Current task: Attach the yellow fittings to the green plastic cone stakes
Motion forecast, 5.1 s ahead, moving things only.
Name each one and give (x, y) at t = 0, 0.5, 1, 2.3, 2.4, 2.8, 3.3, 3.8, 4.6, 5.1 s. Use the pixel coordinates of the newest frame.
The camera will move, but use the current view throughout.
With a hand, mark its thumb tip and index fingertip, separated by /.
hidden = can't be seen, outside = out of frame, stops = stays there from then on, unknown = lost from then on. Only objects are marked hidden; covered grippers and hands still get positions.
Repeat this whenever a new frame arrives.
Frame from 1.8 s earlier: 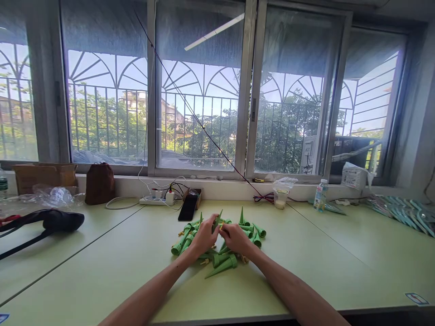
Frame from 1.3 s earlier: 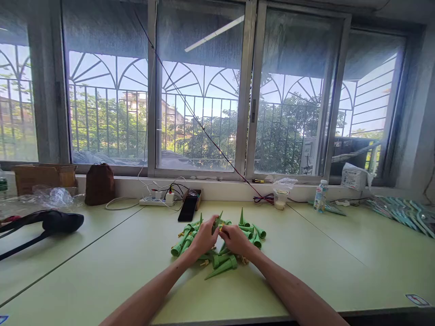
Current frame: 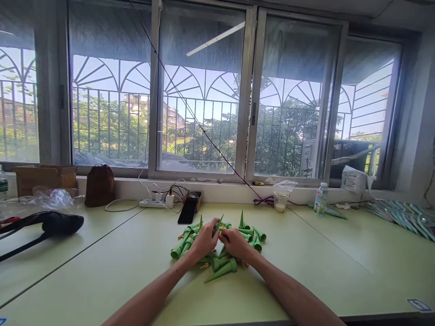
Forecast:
left hand: (217, 230)/(221, 221) (218, 229)/(221, 220) (218, 228)/(222, 219) (219, 226)/(222, 217) (220, 226)/(222, 217) (220, 226)/(223, 218) (221, 227)/(224, 219) (224, 224)/(227, 225) stops
right hand: (221, 237)/(222, 243) (222, 234)/(222, 241) (221, 233)/(222, 241) (222, 231)/(221, 237) (222, 231)/(221, 237) (222, 231)/(221, 238) (223, 229)/(224, 235) (225, 227)/(225, 233) stops

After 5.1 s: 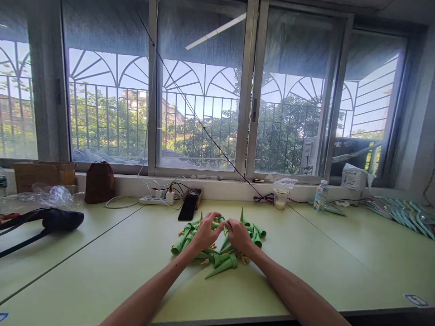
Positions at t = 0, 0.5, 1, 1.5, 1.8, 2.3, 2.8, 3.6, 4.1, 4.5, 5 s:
left hand: (224, 222)/(223, 218) (224, 223)/(222, 218) (223, 224)/(222, 218) (221, 228)/(224, 218) (223, 223)/(225, 219) (222, 223)/(220, 217) (221, 226)/(221, 216) (220, 226)/(220, 216) (220, 226)/(221, 217) (219, 220)/(219, 218) (217, 214)/(216, 220)

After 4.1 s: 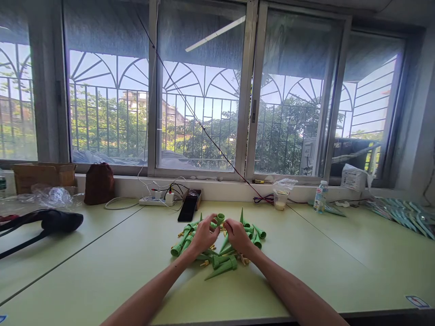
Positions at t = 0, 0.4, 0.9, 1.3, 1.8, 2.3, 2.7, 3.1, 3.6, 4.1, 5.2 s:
left hand: (220, 227)/(221, 218) (219, 221)/(219, 219) (217, 215)/(215, 221) (218, 216)/(216, 221) stops

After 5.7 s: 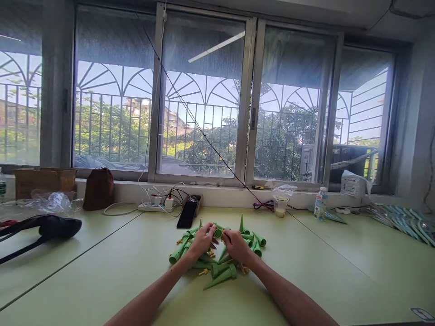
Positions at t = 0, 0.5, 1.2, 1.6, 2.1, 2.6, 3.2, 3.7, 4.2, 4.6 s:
left hand: (219, 226)/(216, 231) (219, 224)/(217, 231) (221, 230)/(221, 229) (221, 231)/(221, 226) (223, 233)/(225, 226) (219, 225)/(220, 227) (220, 224)/(218, 230) (222, 230)/(221, 226) stops

